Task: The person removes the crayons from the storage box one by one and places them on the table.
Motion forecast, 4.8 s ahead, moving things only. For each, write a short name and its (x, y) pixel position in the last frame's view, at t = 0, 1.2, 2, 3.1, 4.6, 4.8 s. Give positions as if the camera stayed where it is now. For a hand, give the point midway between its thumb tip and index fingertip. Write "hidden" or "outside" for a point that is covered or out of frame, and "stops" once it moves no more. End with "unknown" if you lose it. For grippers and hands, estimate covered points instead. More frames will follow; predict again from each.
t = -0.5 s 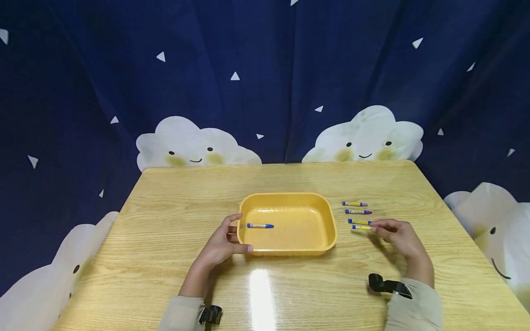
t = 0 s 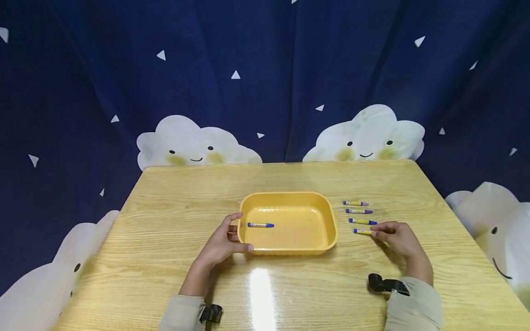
right hand: (373, 231) (375, 222) (339, 205) (291, 209) (268, 224) (269, 226)

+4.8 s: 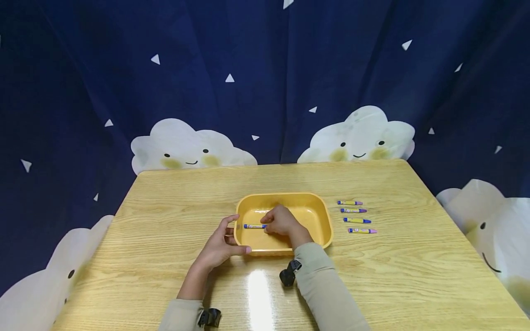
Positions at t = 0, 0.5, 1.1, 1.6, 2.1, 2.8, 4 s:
blue crayon with yellow wrapper: (258, 226) (259, 226) (265, 220) (272, 220) (290, 219) (319, 221) (363, 235)
right hand: (265, 227) (266, 225) (273, 218) (281, 217) (300, 216) (331, 219) (373, 233)

